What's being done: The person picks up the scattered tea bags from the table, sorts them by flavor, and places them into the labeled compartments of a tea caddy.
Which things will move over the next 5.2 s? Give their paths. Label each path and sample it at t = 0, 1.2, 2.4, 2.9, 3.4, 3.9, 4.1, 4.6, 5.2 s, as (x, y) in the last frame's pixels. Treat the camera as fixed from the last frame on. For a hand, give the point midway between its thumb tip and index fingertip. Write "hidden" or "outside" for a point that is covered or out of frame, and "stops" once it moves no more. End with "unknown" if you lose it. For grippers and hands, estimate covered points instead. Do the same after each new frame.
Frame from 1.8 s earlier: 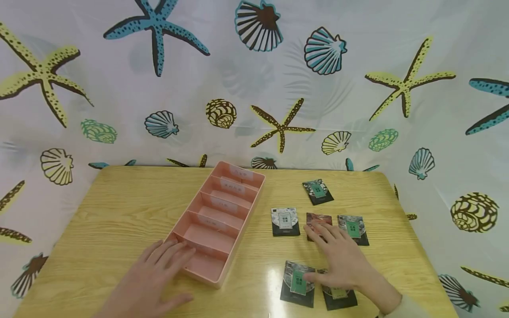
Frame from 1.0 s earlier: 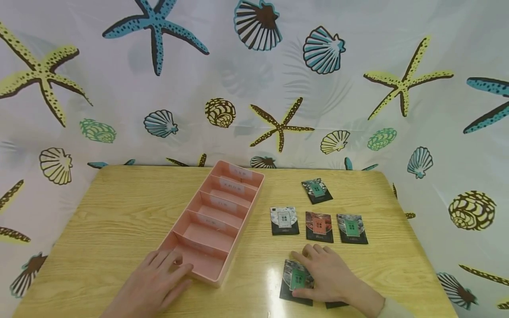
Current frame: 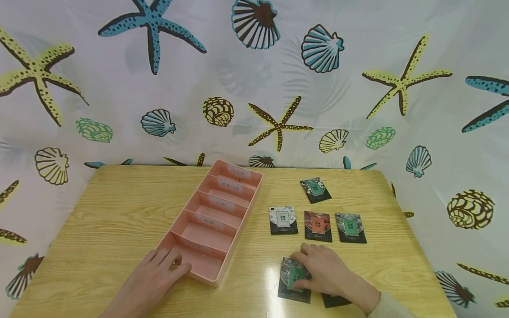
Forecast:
green and black tea bag: (295, 280) (274, 264) (211, 245) (203, 257) (209, 254) stops
right hand: (274, 260) (262, 245) (208, 228) (193, 239) (204, 237) (237, 234) (251, 234) (278, 246) (301, 260)

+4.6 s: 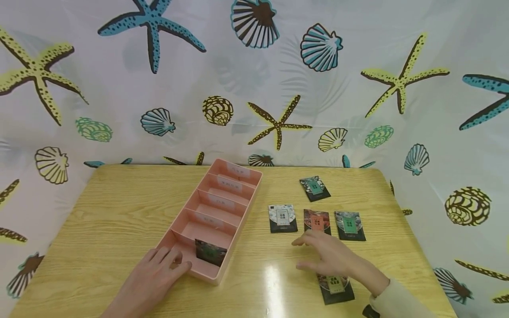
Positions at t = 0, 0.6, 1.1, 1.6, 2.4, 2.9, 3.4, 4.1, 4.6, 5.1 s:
yellow and black tea bag: (335, 284) (335, 284) (336, 283) (330, 278) (311, 248) (294, 230) (273, 211) (253, 179) (244, 170) (244, 176)
right hand: (277, 244) (300, 258) (304, 263) (300, 253) (289, 230) (276, 214) (261, 197) (245, 168) (235, 161) (230, 168)

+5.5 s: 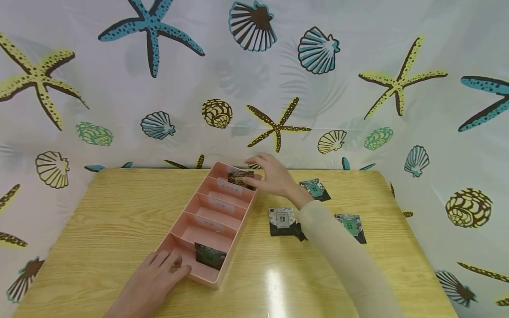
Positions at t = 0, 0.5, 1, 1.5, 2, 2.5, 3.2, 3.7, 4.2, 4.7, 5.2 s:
white and black tea bag: (282, 222) (282, 222) (282, 222) (283, 222) (283, 221) (283, 218) (282, 208) (274, 206) (256, 201) (238, 200) (226, 205)
left hand: (182, 261) (179, 261) (179, 261) (180, 262) (182, 266) (182, 265) (185, 269) (185, 271) stops
right hand: (233, 170) (245, 182) (259, 201) (263, 210) (264, 209) (267, 204) (269, 201) (262, 198) (248, 193) (229, 192) (218, 195)

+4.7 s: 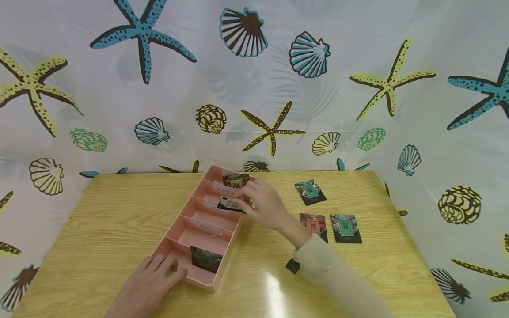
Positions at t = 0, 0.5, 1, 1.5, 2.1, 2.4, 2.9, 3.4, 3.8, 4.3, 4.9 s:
white and black tea bag: (232, 205) (221, 209) (225, 217) stops
red and black tea bag: (314, 226) (314, 226) (314, 226) (314, 226) (314, 226) (314, 226) (314, 226) (314, 230) (313, 230) (299, 223) (273, 218)
left hand: (181, 279) (180, 281) (182, 281) (181, 277) (179, 272) (180, 273) (180, 272) (180, 273) (179, 270) stops
right hand: (224, 196) (213, 200) (213, 206) (224, 204) (248, 208) (262, 210) (282, 213) (289, 217) (289, 212) (279, 209) (258, 207)

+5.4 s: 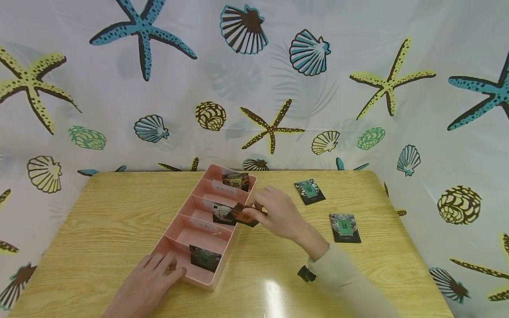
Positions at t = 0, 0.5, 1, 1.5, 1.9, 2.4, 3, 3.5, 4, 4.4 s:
red and black tea bag: (244, 216) (218, 227) (206, 234) (209, 244) (212, 247) stops
right hand: (235, 205) (209, 215) (197, 222) (199, 226) (216, 221) (246, 217) (283, 213) (304, 211) (316, 213) (317, 213)

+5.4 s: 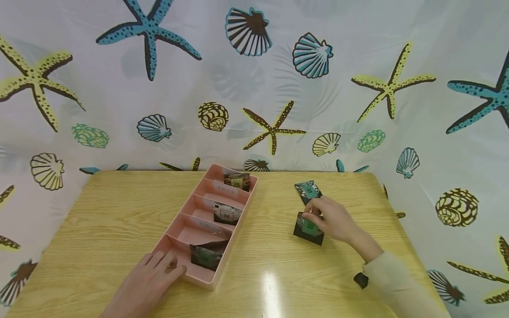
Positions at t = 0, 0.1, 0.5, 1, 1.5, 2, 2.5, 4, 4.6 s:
green and black tea bag: (309, 228) (305, 229) (284, 230) (250, 239) (214, 245) (201, 255) (202, 249) (186, 259) (185, 260)
right hand: (287, 210) (283, 210) (264, 214) (233, 222) (202, 226) (189, 234) (190, 224) (184, 230) (233, 207)

